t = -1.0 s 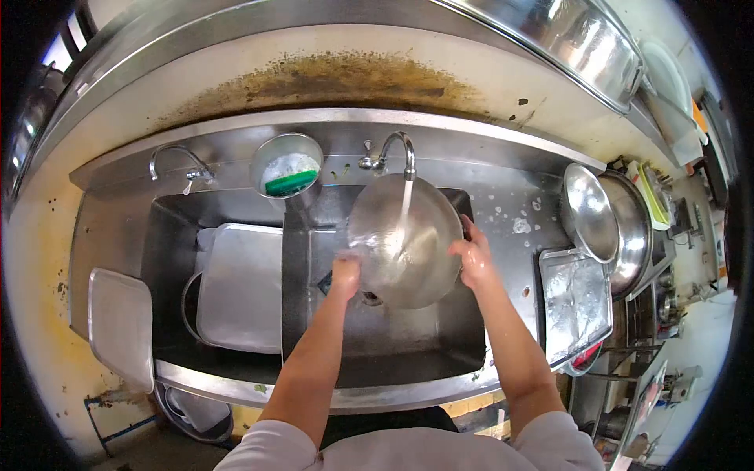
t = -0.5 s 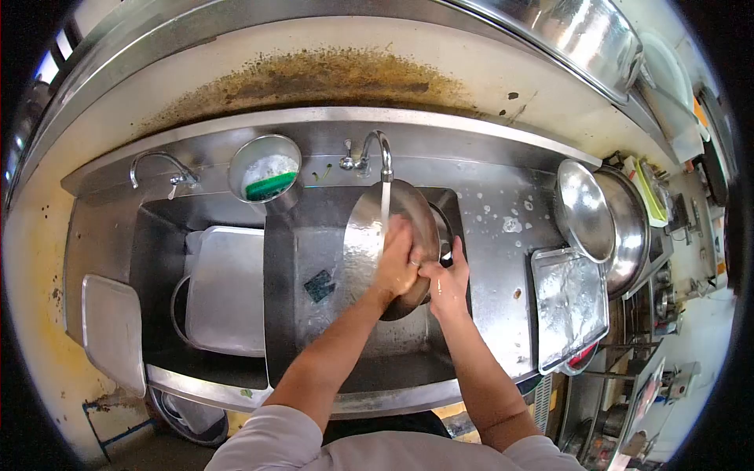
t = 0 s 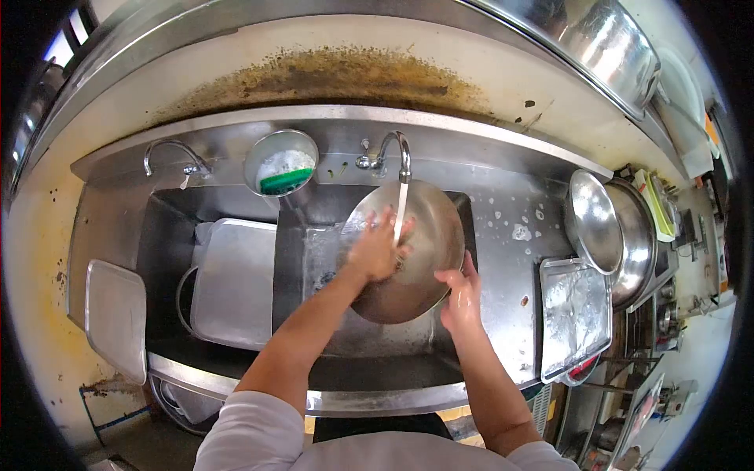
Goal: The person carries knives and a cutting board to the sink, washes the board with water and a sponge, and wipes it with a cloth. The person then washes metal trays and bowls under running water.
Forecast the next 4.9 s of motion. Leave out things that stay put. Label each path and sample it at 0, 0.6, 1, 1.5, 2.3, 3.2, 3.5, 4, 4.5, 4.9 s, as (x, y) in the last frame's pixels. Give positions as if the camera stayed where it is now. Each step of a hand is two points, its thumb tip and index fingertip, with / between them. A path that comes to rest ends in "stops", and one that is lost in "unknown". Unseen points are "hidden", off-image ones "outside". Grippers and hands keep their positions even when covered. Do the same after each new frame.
stainless steel footed bowl: (402, 252) (408, 266) (400, 266) (379, 267) (413, 248) (364, 265) (381, 258) (377, 289) (338, 309) (332, 312)
chrome faucet handle: (364, 153) (364, 153) (364, 153) (364, 153) (364, 153) (364, 153) (364, 153) (364, 153) (359, 165) (360, 173)
left hand: (406, 251)/(409, 220) (378, 208)/(362, 201) (422, 219)/(422, 227) (379, 225)/(377, 232) (436, 206)/(427, 191) (360, 247)/(359, 260) (345, 277)/(341, 271) (349, 312)/(342, 301) (327, 334)/(292, 311) (315, 333)/(287, 302)
right hand: (438, 275)/(457, 251) (441, 293)/(453, 263) (400, 272)/(444, 250) (371, 195)/(374, 197) (462, 222)/(454, 233) (376, 255)/(379, 258) (354, 316)/(350, 304) (369, 260)/(364, 242) (353, 194)/(358, 175) (404, 267)/(407, 264)

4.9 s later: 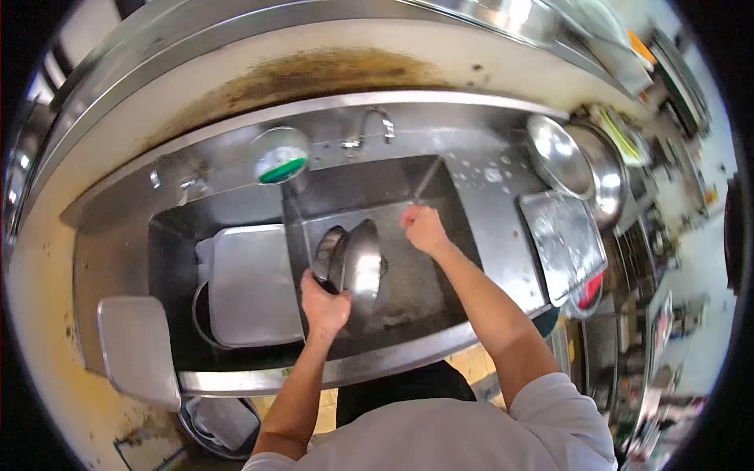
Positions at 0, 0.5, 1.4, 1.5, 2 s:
stainless steel footed bowl: (352, 268) (451, 290) (611, 425) (610, 420) (632, 401)
left hand: (342, 291)/(309, 271) (427, 326)/(423, 279) (598, 426)/(620, 411) (602, 420)/(623, 408) (627, 394)/(641, 387)
right hand: (403, 218)/(405, 216) (487, 329)/(494, 315) (591, 442)/(586, 438) (604, 437)/(596, 431) (631, 406)/(631, 403)

